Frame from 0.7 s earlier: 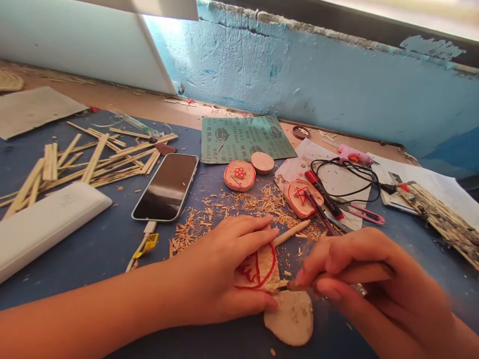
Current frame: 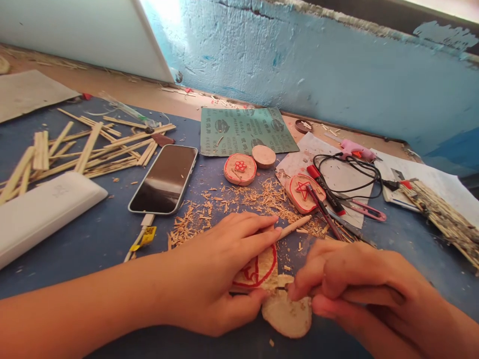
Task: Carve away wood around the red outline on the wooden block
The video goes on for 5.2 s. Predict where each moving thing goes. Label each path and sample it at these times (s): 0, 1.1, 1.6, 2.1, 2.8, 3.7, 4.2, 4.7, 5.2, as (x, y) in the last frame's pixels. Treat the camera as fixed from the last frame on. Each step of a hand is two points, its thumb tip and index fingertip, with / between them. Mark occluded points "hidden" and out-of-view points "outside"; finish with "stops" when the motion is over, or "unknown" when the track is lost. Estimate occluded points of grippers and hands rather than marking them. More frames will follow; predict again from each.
carving knife with brown wooden handle: (344, 293) (336, 294) (325, 305) (340, 300) (336, 291) (303, 296) outside (317, 315) (303, 269)
left hand: (262, 296)/(291, 233) (264, 295)/(288, 235) (263, 295)/(288, 235) (263, 297)/(286, 235) (265, 297)/(285, 238) (266, 299)/(286, 242) (264, 298)/(286, 238) (264, 297)/(287, 239) (260, 297)/(287, 245)
right hand: (313, 303)/(315, 306) (307, 312)/(297, 319) (303, 335)/(291, 344) (315, 326)/(298, 332) (305, 314)/(284, 326) (286, 300)/(326, 342) unknown

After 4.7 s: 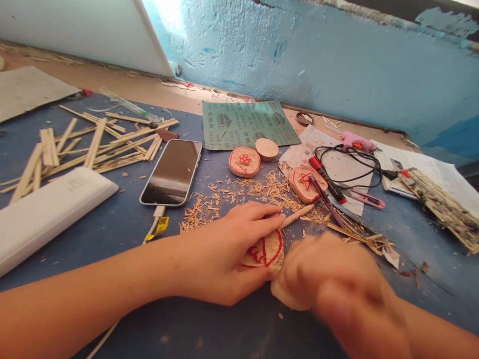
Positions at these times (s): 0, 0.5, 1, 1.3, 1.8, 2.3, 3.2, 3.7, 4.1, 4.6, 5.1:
wooden block with red outline: (263, 250) (261, 254) (263, 252) (264, 252) (261, 253) (261, 251) (262, 251) (263, 250) (262, 251) (261, 259) (260, 266)
carving knife with brown wooden handle: (326, 279) (312, 243) (324, 244) (353, 272) (316, 248) (304, 230) (328, 259) (302, 288) (304, 245) (302, 248) (309, 254)
right hand: (299, 283)/(335, 307) (303, 248)/(336, 294) (319, 211)/(338, 260) unknown

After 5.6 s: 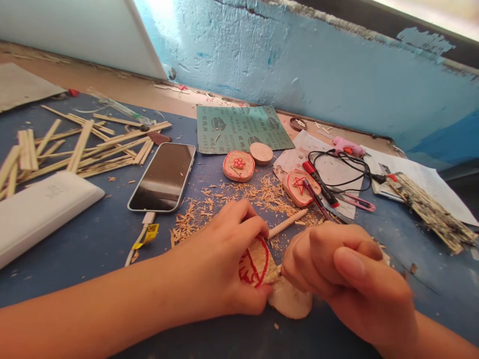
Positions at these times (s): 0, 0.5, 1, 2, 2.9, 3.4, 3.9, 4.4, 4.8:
carving knife with brown wooden handle: (326, 261) (297, 253) (311, 252) (300, 274) (304, 268) (320, 257) (320, 288) (307, 264) (311, 252)
left hand: (264, 286)/(269, 245) (260, 286)/(256, 257) (260, 276)/(268, 235) (268, 289)/(281, 238) (270, 287)/(282, 241) (269, 285)/(283, 239) (272, 284)/(279, 236) (269, 283)/(279, 241) (268, 282)/(280, 235)
right hand: (339, 261)/(353, 288) (276, 226)/(303, 270) (300, 220)/(326, 267) (268, 265)/(317, 292) (277, 257)/(312, 299) (310, 214)/(338, 270) (299, 267)/(310, 313) (287, 233)/(299, 281) (300, 215)/(328, 265)

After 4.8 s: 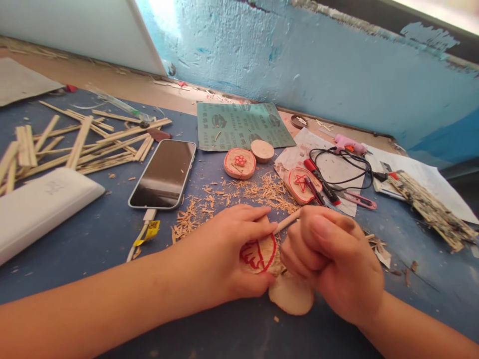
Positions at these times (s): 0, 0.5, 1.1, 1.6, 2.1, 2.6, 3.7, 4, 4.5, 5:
carving knife with brown wooden handle: (314, 247) (321, 266) (327, 247) (329, 249) (307, 248) (305, 244) (300, 296) (331, 249) (313, 260) (323, 268)
left hand: (270, 278)/(281, 232) (269, 277)/(281, 231) (266, 277)/(283, 228) (268, 275)/(287, 230) (267, 278)/(286, 238) (270, 280)/(285, 235) (276, 287)/(285, 234) (268, 280)/(284, 227) stops
right hand: (303, 211)/(331, 261) (314, 261)/(333, 293) (331, 218)/(350, 257) (324, 214)/(346, 264) (284, 237)/(323, 279) (288, 235)/(313, 266) (258, 301)/(299, 309) (327, 230)/(349, 266) (289, 252)/(317, 288) (335, 254)/(353, 292)

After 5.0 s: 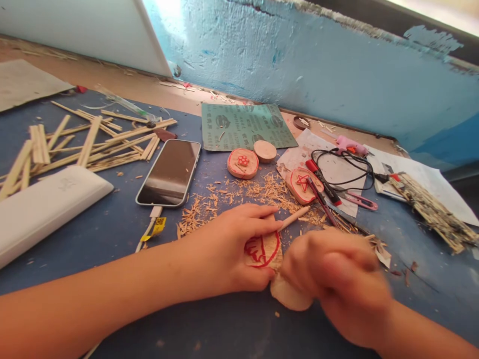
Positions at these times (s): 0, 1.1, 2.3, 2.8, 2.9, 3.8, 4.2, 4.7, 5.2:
carving knife with brown wooden handle: (324, 263) (315, 250) (322, 257) (318, 252) (318, 260) (314, 250) (309, 247) (315, 282) (315, 246)
right hand: (335, 249)/(352, 286) (305, 242)/(332, 274) (320, 249)/(339, 284) (306, 225)/(312, 274) (302, 235)/(306, 280) (325, 255)/(343, 274) (317, 250)/(336, 263) (309, 309)/(336, 314) (325, 234)/(340, 254)

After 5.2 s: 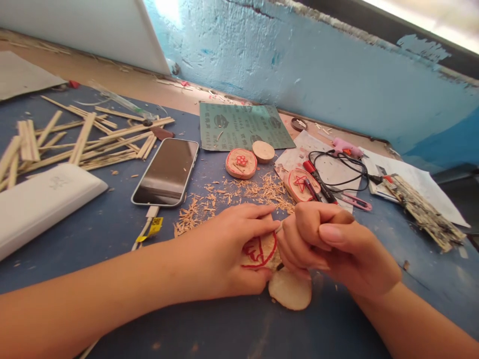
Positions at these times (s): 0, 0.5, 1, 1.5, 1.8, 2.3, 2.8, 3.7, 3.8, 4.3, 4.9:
carving knife with brown wooden handle: (314, 245) (334, 247) (318, 280) (305, 256) (296, 241) (324, 244) (313, 252) (310, 253) (313, 244) (323, 245) (345, 223)
left hand: (271, 277)/(287, 229) (270, 275)/(290, 228) (270, 281)/(287, 231) (266, 277)/(283, 251) (267, 271)/(288, 251) (270, 273)/(286, 232) (271, 274)/(285, 238) (267, 279)/(268, 252) (269, 278)/(269, 248) (268, 277)/(277, 231) (268, 268)/(287, 215)
right hand: (324, 233)/(337, 252) (331, 223)/(350, 272) (273, 276)/(320, 305) (265, 243)/(303, 285) (279, 217)/(311, 266) (314, 218)/(341, 271) (287, 221)/(303, 272) (287, 215)/(305, 265) (298, 209)/(319, 261) (312, 209)/(335, 264) (331, 198)/(347, 242)

